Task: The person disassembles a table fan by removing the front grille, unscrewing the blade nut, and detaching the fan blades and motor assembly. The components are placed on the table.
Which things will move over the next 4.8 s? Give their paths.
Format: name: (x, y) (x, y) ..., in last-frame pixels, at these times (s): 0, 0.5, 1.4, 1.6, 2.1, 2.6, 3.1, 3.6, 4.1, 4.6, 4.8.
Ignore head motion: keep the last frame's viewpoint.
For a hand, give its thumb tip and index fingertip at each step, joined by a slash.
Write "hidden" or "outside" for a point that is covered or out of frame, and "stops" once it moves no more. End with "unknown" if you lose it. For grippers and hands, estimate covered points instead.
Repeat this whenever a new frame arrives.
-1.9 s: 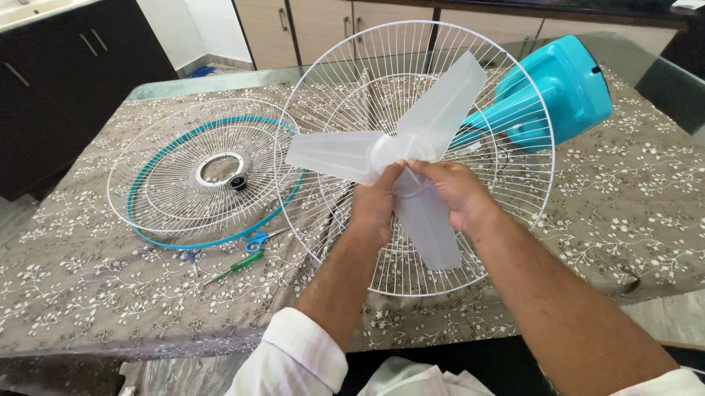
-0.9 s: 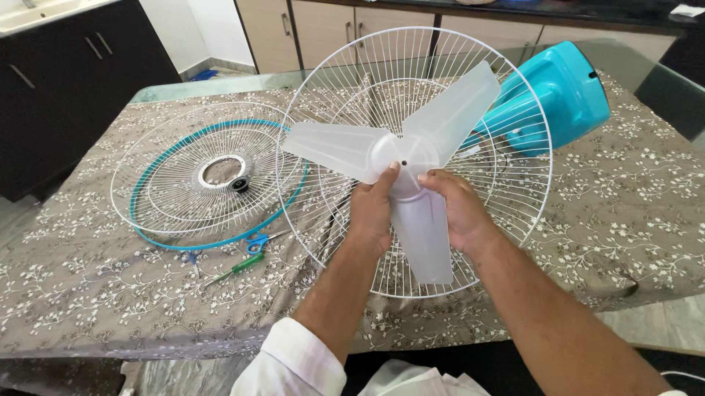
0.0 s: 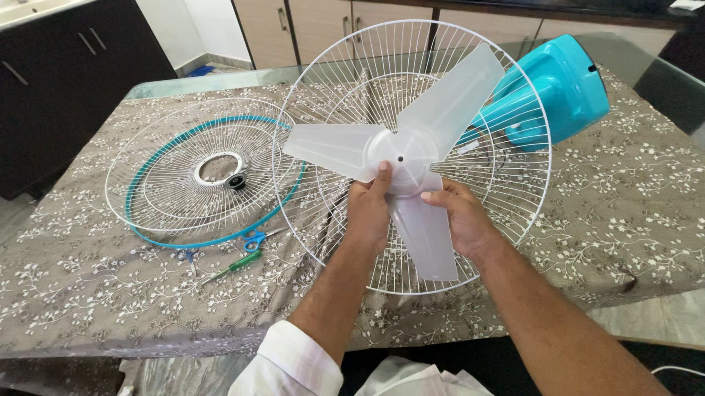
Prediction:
translucent white three-blade fan propeller: (400, 160) (401, 159) (391, 145) (380, 133) (380, 123) (221, 87) (208, 152) (200, 159) stops
left hand: (384, 164)/(397, 168) (388, 165)/(402, 171) (371, 161)/(382, 159) (372, 156)/(376, 145) (417, 228)/(421, 228) (316, 183)/(331, 185) (230, 184)/(235, 189) (204, 193)/(174, 200) (221, 184)/(201, 180) (311, 215)/(294, 202) (319, 220)/(305, 209)
right hand: (428, 197)/(415, 185) (429, 195)/(414, 186) (422, 199)/(410, 192) (411, 207)/(406, 204) (414, 199)/(410, 190) (385, 253)/(390, 226) (385, 256)/(390, 234) (385, 256)/(391, 237) (385, 257)/(390, 238) (391, 234)/(400, 201) (397, 194)/(416, 157)

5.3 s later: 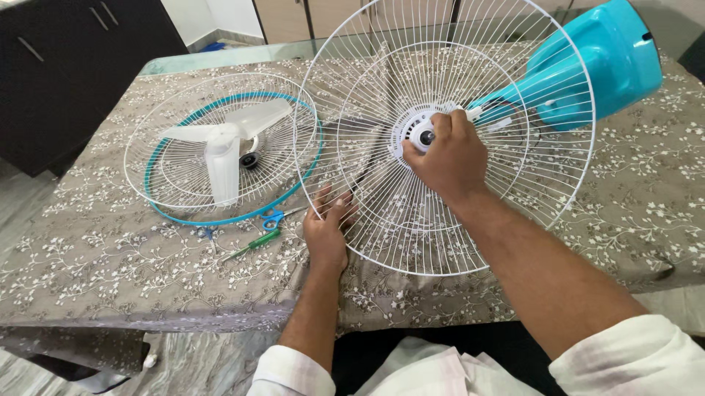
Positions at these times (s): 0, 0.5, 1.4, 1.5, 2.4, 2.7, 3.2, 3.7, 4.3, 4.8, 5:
right hand: (406, 147)/(436, 121) (410, 147)/(432, 122) (412, 143)/(435, 121) (410, 145)/(434, 122) (433, 162)/(403, 135) (420, 147)/(423, 102) (408, 146)/(437, 125) (441, 150)/(420, 127) (411, 152)/(436, 122) (442, 141)/(427, 119) (435, 146)/(442, 121)

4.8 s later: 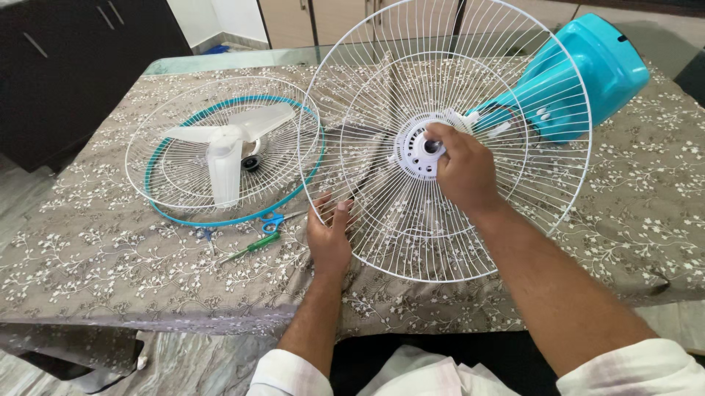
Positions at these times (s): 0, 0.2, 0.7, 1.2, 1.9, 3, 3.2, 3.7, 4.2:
right hand: (445, 150)/(430, 129) (437, 155)/(445, 131) (427, 164)/(432, 135) (420, 163)/(442, 130) (444, 160)/(447, 128) (412, 166)/(445, 145) (422, 167)/(436, 139) (419, 168)/(444, 138) (438, 166)/(432, 137)

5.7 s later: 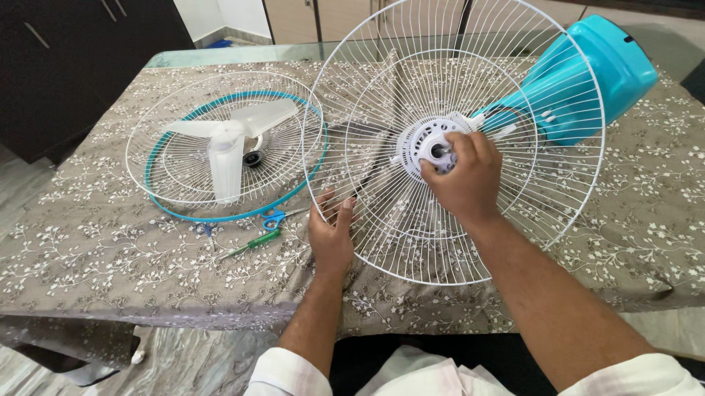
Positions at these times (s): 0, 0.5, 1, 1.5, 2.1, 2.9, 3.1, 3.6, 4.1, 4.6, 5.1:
left hand: (347, 202)/(332, 192) (347, 201)/(331, 191) (345, 201)/(331, 191) (347, 202)/(326, 189) (347, 206)/(316, 192) (348, 206)/(317, 192) (348, 207)/(317, 195) (409, 200)/(382, 162) (446, 203)/(435, 137) (443, 196)/(434, 128) (465, 265)/(472, 204)
right hand: (423, 165)/(446, 141) (418, 168)/(443, 138) (438, 168)/(439, 137) (425, 167)/(443, 140) (421, 169)/(451, 136) (410, 229)/(455, 172) (396, 254)/(431, 185) (394, 250)/(430, 184) (397, 252)/(432, 182) (395, 251)/(431, 184) (405, 234)/(429, 184)

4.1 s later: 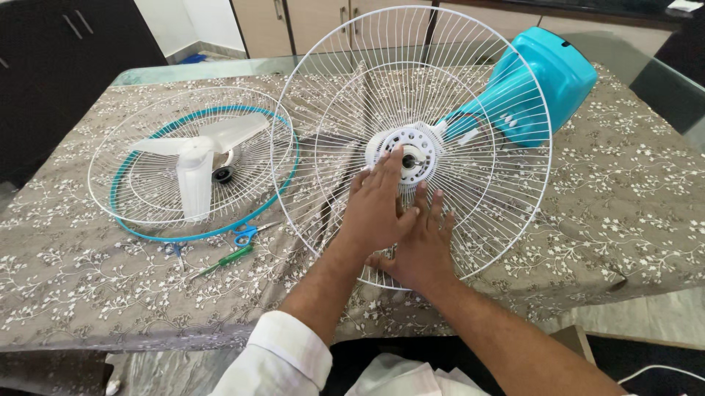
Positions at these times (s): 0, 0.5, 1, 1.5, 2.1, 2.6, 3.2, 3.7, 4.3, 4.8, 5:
left hand: (411, 210)/(395, 147) (408, 204)/(394, 139) (432, 271)/(435, 211) (324, 220)/(286, 204) (327, 223)/(317, 213) (326, 225)/(316, 213) (324, 224)/(316, 215) (324, 225)/(317, 214) stops
right hand: (367, 261)/(397, 190) (365, 260)/(397, 193) (375, 243)/(394, 193) (365, 261)/(397, 193) (380, 233)/(411, 182) (388, 174)/(413, 146) (403, 179)/(401, 137) (402, 178)/(404, 143) (394, 179)/(416, 151) (418, 173)/(400, 149) (416, 177)/(405, 145)

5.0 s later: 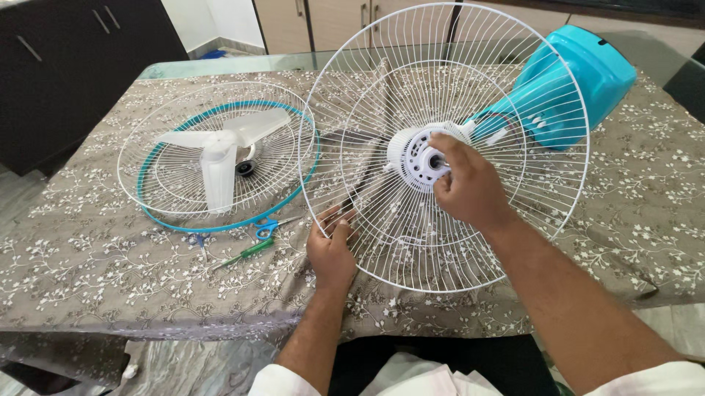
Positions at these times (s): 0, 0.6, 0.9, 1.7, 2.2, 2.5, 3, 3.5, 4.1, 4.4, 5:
white plastic grille lock nut: (436, 162) (436, 161) (435, 161) (437, 162) (437, 161) (439, 163) (438, 163) (438, 161) (475, 168) (507, 175) (478, 176)
right hand: (444, 174)/(435, 141) (431, 179)/(431, 148) (446, 174)/(431, 143) (444, 173)/(423, 151) (420, 175)/(444, 148) (444, 175)/(421, 164) (421, 179)/(439, 147) (437, 177)/(434, 150) (467, 171)/(477, 167) (489, 163)/(499, 170) (447, 171)/(456, 163)

